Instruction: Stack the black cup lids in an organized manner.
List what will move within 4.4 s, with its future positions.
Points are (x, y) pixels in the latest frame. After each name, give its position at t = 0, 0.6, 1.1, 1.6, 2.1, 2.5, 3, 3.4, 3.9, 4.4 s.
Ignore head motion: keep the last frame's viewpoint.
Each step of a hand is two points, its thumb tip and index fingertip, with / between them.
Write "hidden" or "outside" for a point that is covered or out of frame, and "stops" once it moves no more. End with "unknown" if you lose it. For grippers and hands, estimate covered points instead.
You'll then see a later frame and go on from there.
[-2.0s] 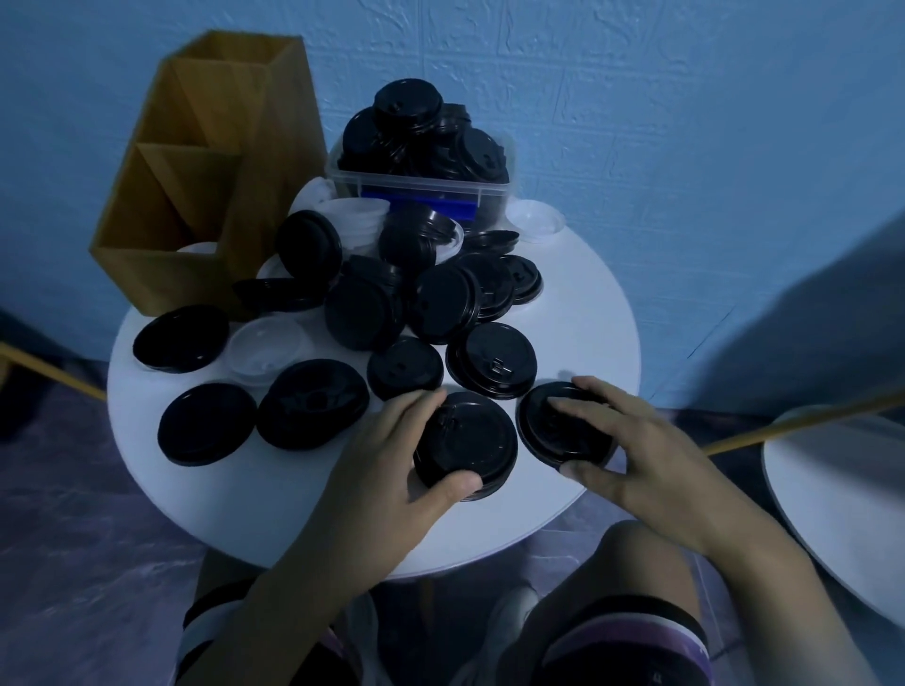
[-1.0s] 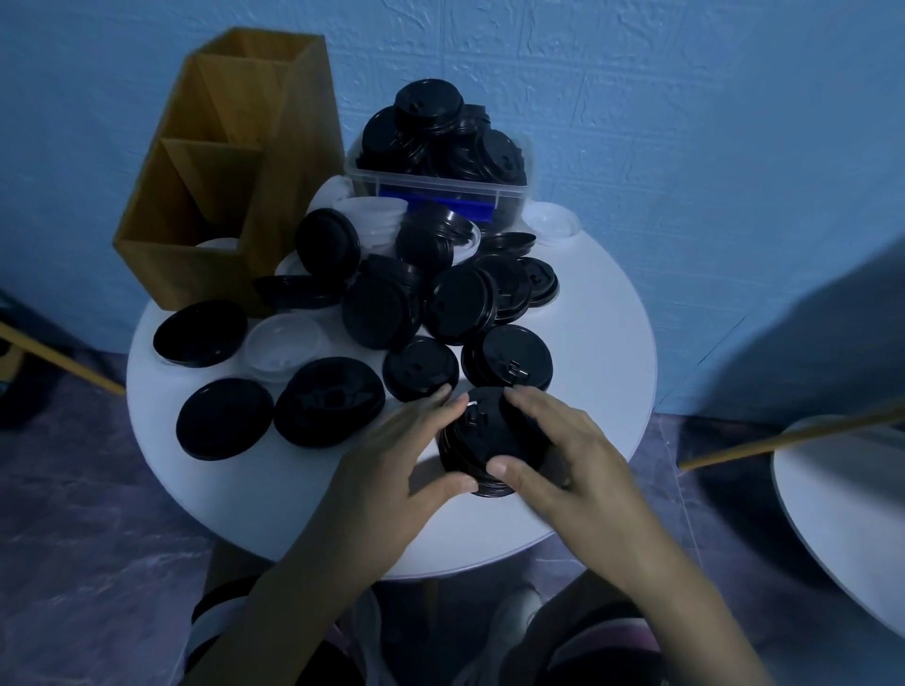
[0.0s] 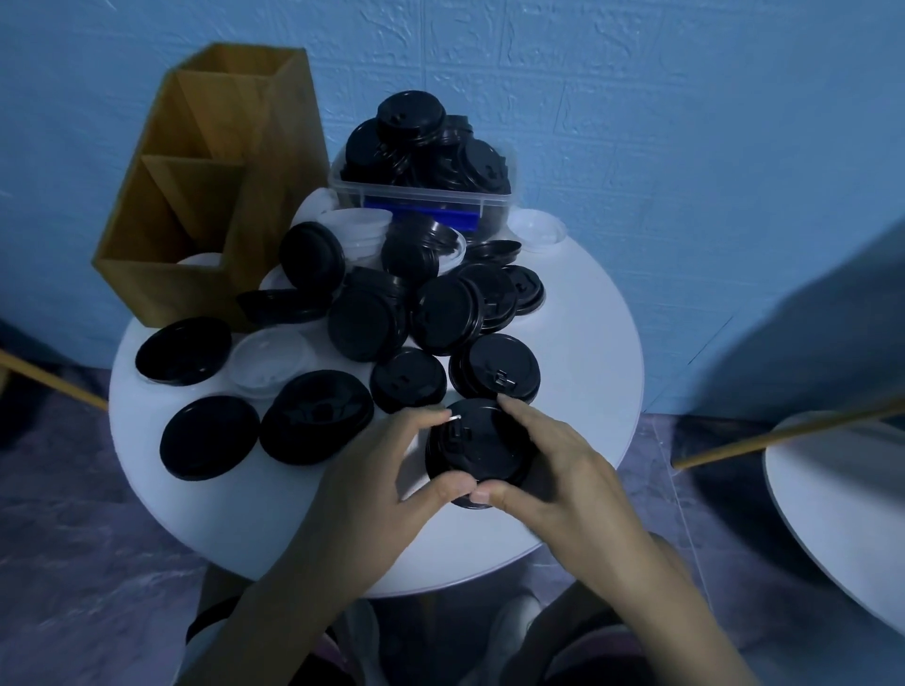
black cup lid: (499, 368) (502, 365) (525, 385) (488, 434) (486, 433) (484, 438) (485, 442) (489, 446) (485, 448) (467, 449)
left hand: (467, 483)/(459, 419) (481, 493)/(462, 398) (479, 486)/(455, 400) (485, 503)/(452, 402) (474, 503)/(455, 403) (473, 507)/(454, 397) (478, 506)/(458, 404) (482, 513)/(458, 415) (483, 513)/(456, 397) (490, 519)/(460, 403)
right hand: (470, 492)/(496, 390) (510, 399)/(511, 342) (530, 422)/(532, 366) (470, 477)/(486, 388) (477, 452)/(495, 380) (469, 466)/(487, 388) (476, 488)/(482, 389) (488, 492)/(478, 389) (464, 499)/(484, 396) (488, 496)/(480, 401)

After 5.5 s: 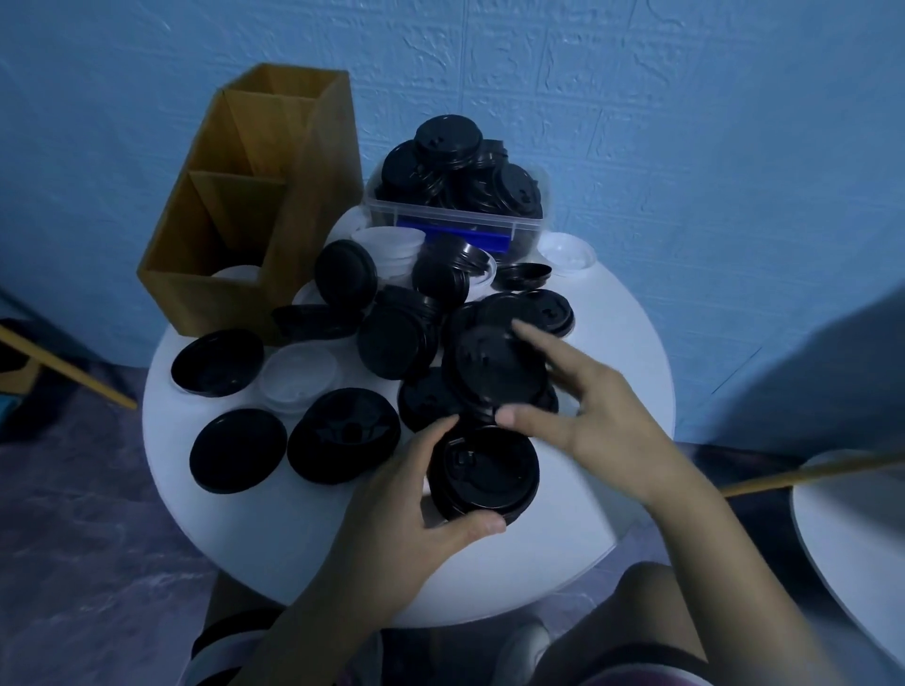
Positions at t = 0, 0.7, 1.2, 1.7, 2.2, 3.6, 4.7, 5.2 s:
stack of black cup lids: (484, 477) (489, 491) (491, 492) (493, 487) (490, 476) (495, 462) hidden hidden
black cup lid: (498, 368) (500, 465) (501, 469) (501, 469) (496, 457) (499, 453) hidden hidden
black cup lid: (448, 140) (448, 140) (448, 140) (448, 140) (448, 140) (448, 140) (448, 140) (464, 195)
left hand: (496, 529)/(475, 425) (506, 545)/(471, 416) (503, 554)/(481, 437) (505, 544)/(475, 435) (470, 470)/(475, 408) (512, 528)/(475, 401) unknown
right hand: (500, 414)/(514, 319) (496, 517)/(484, 433) (500, 527)/(491, 423) (490, 519)/(495, 418) (488, 510)/(512, 401) (575, 283)/(570, 271) unknown

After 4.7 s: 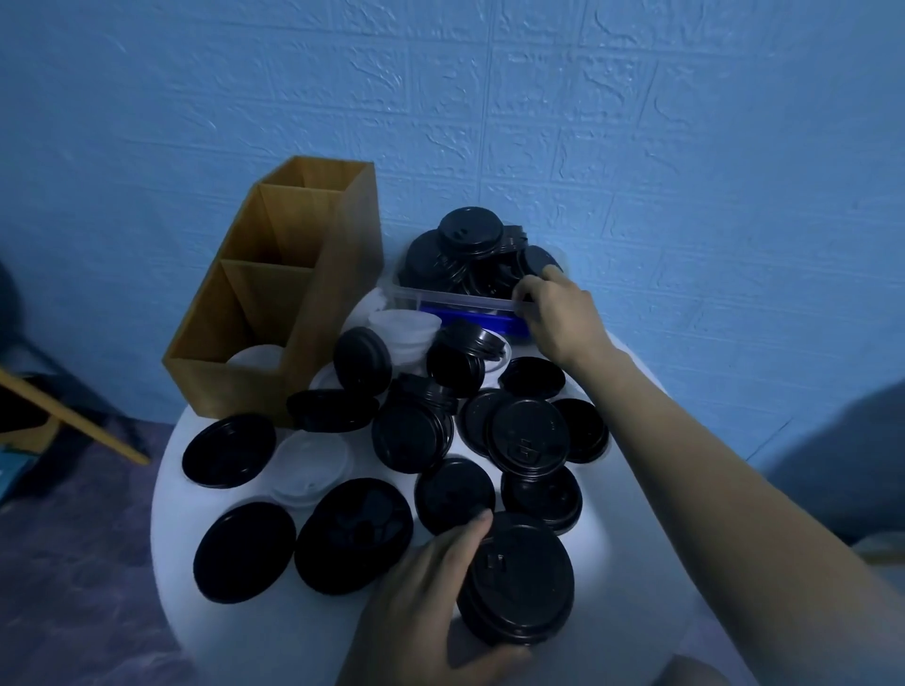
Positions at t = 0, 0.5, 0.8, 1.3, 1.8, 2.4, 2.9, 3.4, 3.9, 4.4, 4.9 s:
stack of black cup lids: hidden hidden hidden (518, 583) (534, 575) (528, 573) (516, 562) (520, 558) (528, 551) (527, 557) (528, 561)
black cup lid: (470, 231) (485, 291) (498, 340) (528, 458) (567, 552) (564, 548) (547, 532) (553, 521) (537, 532) stops

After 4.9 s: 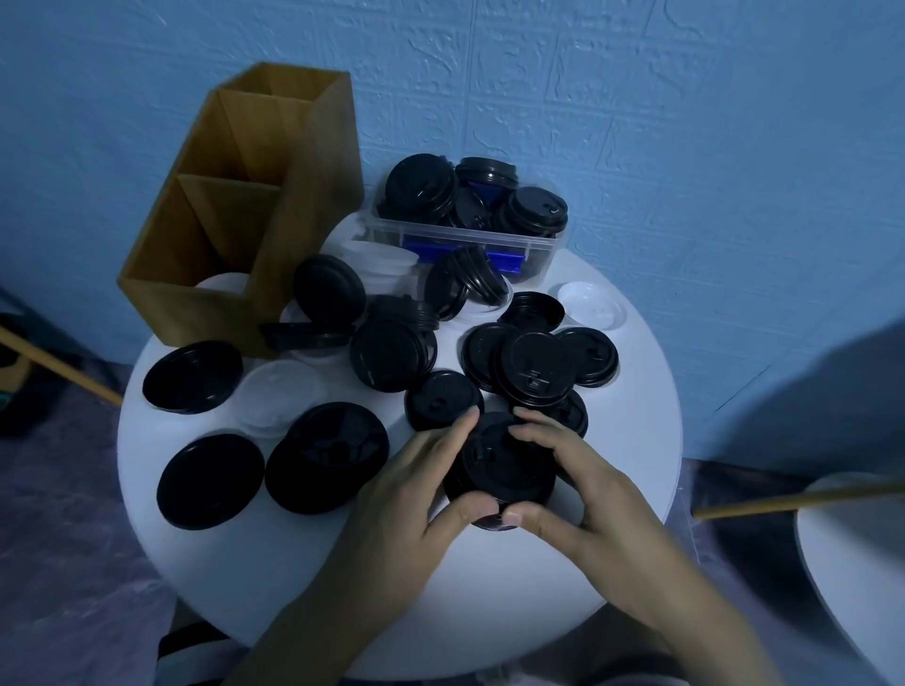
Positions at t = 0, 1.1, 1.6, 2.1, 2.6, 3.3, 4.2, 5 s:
stack of black cup lids: (499, 482) (492, 468) (487, 459) (489, 468) (493, 485) stops
black cup lid: (420, 182) (420, 182) (418, 183) (506, 368) (526, 451) (537, 385) (548, 329) (569, 442)
black cup lid: hidden hidden hidden hidden hidden (492, 387) (472, 361) (424, 363)
left hand: (492, 502)/(481, 406) (490, 511)/(476, 408) (494, 499)/(475, 397) (491, 500)/(469, 398) (499, 521)/(466, 404) (479, 396)/(488, 407) (431, 348)/(437, 366) (399, 357)/(389, 308)
right hand: (506, 512)/(509, 427) (460, 211)/(455, 197) (414, 200)/(431, 166) (511, 415)/(517, 346) (511, 504)/(542, 394) (511, 432)/(549, 348) (522, 359)/(544, 290) (540, 449)/(562, 394)

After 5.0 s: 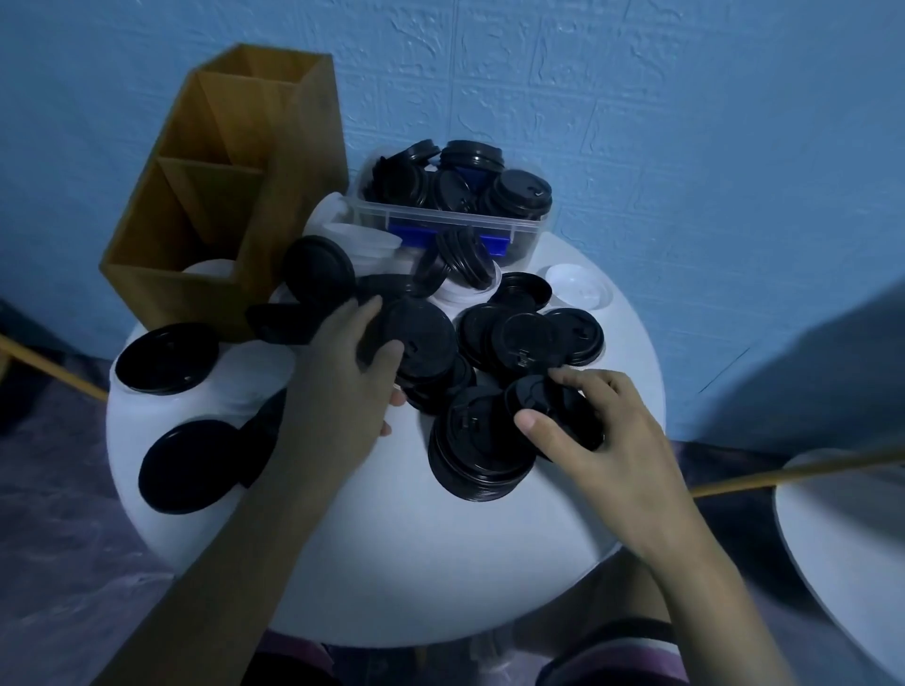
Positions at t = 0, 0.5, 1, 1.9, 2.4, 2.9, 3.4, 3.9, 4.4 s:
stack of black cup lids: (481, 446) (478, 455) (484, 459) (488, 463) (492, 468) (461, 455) (454, 452) (453, 449) (458, 456)
black cup lid: (554, 412) (512, 428) (500, 434) (504, 437) (502, 446) (466, 435) (459, 436) (458, 434) hidden
black cup lid: (413, 342) (418, 341) (418, 341) (418, 341) (418, 341) (418, 341) (414, 336) (434, 320) (476, 424)
left hand: (388, 335)/(377, 288) (486, 481)/(456, 381) (489, 504)/(455, 384) (479, 502)/(473, 399) (499, 514)/(460, 392) (461, 494)/(442, 392) (454, 487)/(437, 396) (454, 488)/(435, 395) (470, 501)/(441, 390)
right hand: (526, 418)/(548, 369) (518, 478)/(524, 388) (469, 482)/(502, 388) (492, 496)/(493, 379) (484, 500)/(482, 385) (444, 492)/(465, 377) (445, 345)/(438, 305) (414, 350)/(432, 272) (457, 469)/(469, 364)

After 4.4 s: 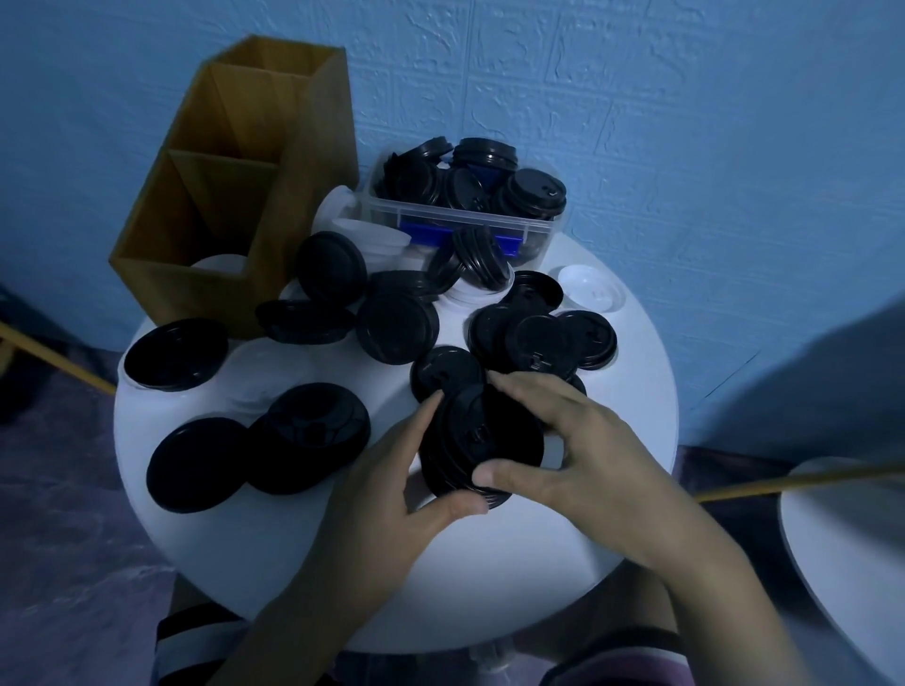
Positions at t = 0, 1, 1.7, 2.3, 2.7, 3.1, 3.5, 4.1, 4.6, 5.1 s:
stack of black cup lids: (471, 461) (485, 466) (489, 468) (489, 466) (496, 467) (496, 470) (494, 471) (480, 452) (483, 446) (487, 455)
black cup lid: (491, 429) (498, 437) (500, 443) (499, 444) (500, 446) (502, 447) (499, 448) (489, 427) (489, 426) hidden
black cup lid: (542, 348) (542, 348) (542, 348) (542, 348) (542, 348) (542, 348) (542, 348) (542, 348) (543, 344) (510, 423)
left hand: (482, 506)/(454, 393) (503, 518)/(477, 402) (498, 525)/(474, 402) (499, 522)/(470, 398) (478, 496)/(463, 393) (465, 474)/(464, 399) (461, 478)/(463, 399) (494, 486)/(457, 378) (485, 483)/(462, 387) (510, 505)/(476, 391)
right hand: (471, 475)/(483, 367) (478, 485)/(498, 372) (493, 497)/(490, 380) (471, 488)/(490, 370) (478, 500)/(503, 387) (478, 503)/(503, 397) (475, 505)/(502, 400) (498, 473)/(497, 379) (531, 381)/(537, 310) (490, 483)/(499, 387)

